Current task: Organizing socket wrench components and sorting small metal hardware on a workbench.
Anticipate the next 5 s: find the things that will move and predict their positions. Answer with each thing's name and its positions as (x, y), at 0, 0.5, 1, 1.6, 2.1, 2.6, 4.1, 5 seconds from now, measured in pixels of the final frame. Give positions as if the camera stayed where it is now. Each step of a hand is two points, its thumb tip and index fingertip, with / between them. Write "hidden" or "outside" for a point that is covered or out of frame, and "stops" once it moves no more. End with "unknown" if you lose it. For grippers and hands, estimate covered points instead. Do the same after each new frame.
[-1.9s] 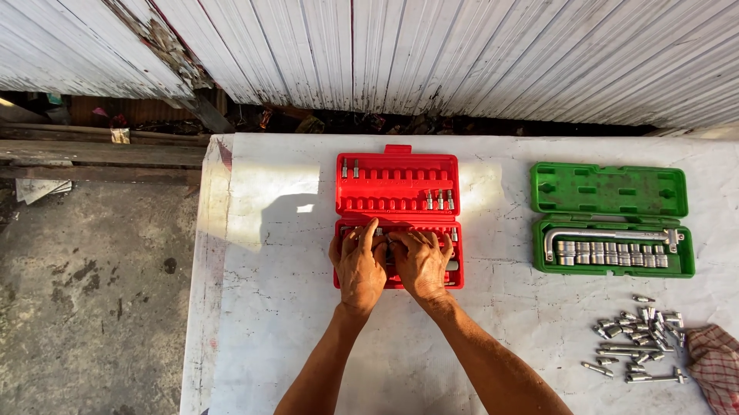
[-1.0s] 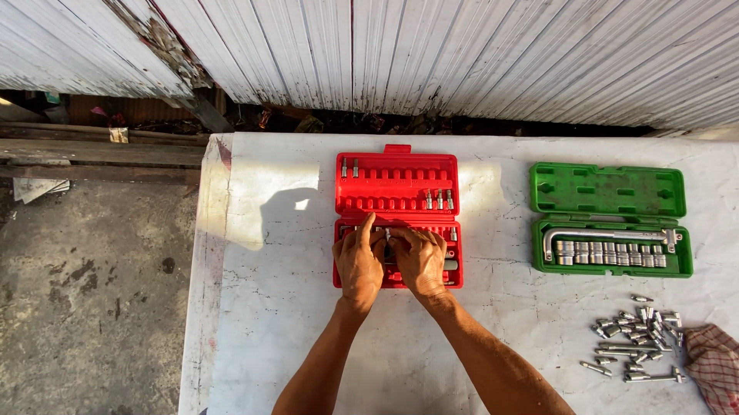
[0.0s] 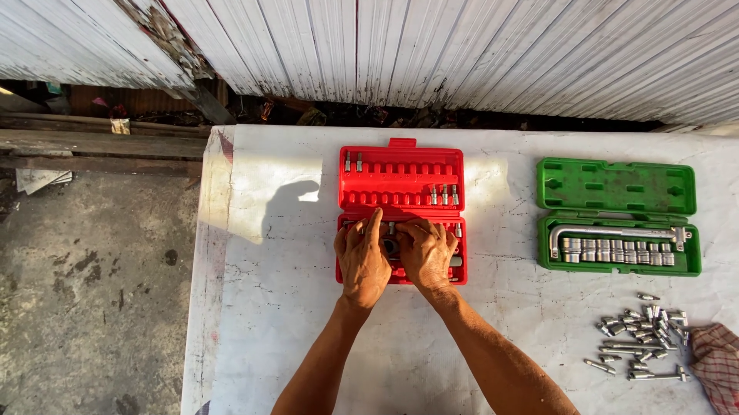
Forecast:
left hand: (379, 245)/(376, 210) (380, 246)/(382, 210) (386, 251)/(379, 213) (384, 248)/(378, 212) (381, 248)/(373, 213) (374, 248)/(364, 213) (384, 271)/(382, 244) (554, 360)/(543, 331)
right hand: (400, 241)/(400, 227) (398, 241)/(401, 228) (398, 246)/(398, 229) (399, 239)/(400, 228) (407, 238)/(402, 225) (397, 235)/(399, 225) (415, 256)/(412, 239) (582, 345)/(578, 326)

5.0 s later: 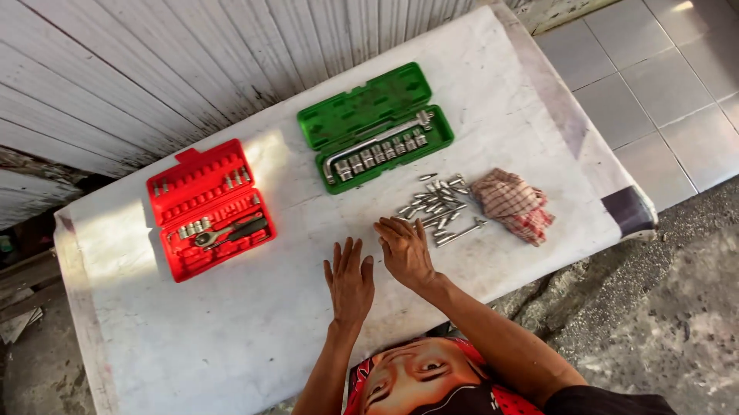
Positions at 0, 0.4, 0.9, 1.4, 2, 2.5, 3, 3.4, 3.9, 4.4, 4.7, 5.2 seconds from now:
red and white checkered cloth: (513, 204) (513, 204) (513, 204) (545, 225) (531, 225) (522, 243) (524, 255) (527, 257) (520, 252) (525, 267) (520, 263) (529, 263)
chrome socket: hidden hidden hidden hidden hidden hidden (466, 231) (488, 240) (494, 231) (505, 241) (497, 237) (503, 239)
left hand: (369, 261)/(359, 242) (457, 276)/(453, 260) (472, 278)/(471, 264) (453, 250)/(451, 236) (456, 238)/(452, 222) (453, 237)/(451, 226) (463, 233)/(464, 223) (486, 246)/(483, 228) (492, 244)/(490, 226) (503, 249)/(500, 227) (498, 249)/(493, 228) (502, 252)/(500, 231)
right hand: (384, 241)/(377, 227) (487, 251)/(479, 242) (520, 252)/(517, 241) (537, 245)/(540, 230) (540, 236)/(533, 214) (522, 258)/(517, 229) (538, 248)/(530, 222) (542, 253)/(534, 229) (540, 266)/(531, 234) (541, 270)/(533, 238) (540, 267)/(531, 240) (547, 268)/(540, 238)

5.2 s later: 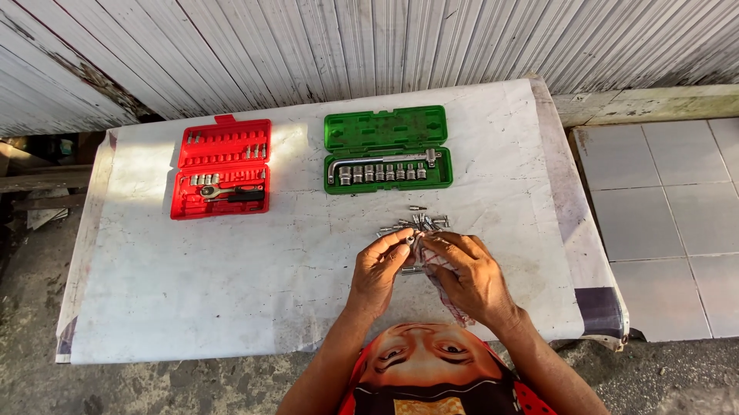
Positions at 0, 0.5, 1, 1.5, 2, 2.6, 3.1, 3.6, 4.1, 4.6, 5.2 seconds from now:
left hand: (405, 251)/(410, 232) (401, 253)/(408, 233) (409, 254)/(407, 237) (409, 252)/(410, 235) (404, 250)/(407, 234) (398, 248)/(402, 234) (406, 253)/(406, 239) (404, 253)/(403, 243) (402, 252)/(402, 244) (407, 255)/(405, 247) (400, 248)/(408, 237)

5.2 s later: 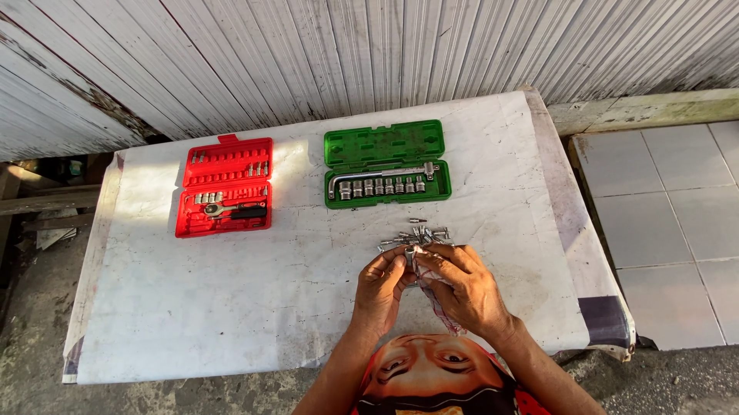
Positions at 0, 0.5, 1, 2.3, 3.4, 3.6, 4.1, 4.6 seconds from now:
left hand: (400, 260)/(408, 250) (400, 261)/(407, 248) (398, 260)/(406, 246) (398, 260)/(403, 244) (402, 261)/(407, 250) (405, 265)/(409, 250) (399, 265)/(404, 255) (397, 263)/(389, 235)

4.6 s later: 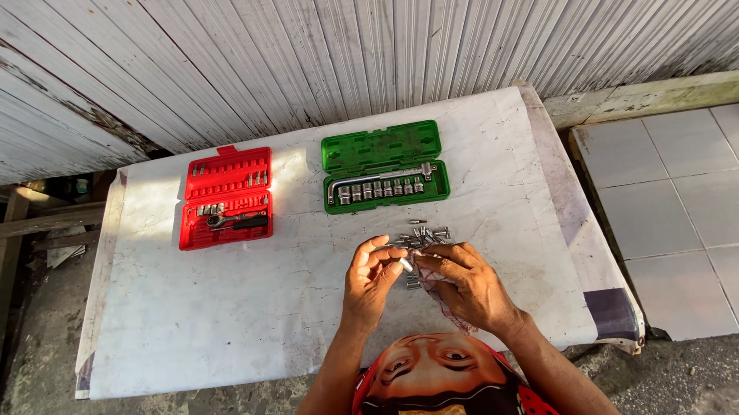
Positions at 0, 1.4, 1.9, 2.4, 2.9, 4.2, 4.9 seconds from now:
left hand: (397, 267)/(388, 239) (405, 270)/(405, 251) (404, 271)/(387, 238) (402, 270)/(383, 238) (403, 270)/(402, 252) (408, 271)/(409, 253) (400, 264)/(402, 249)

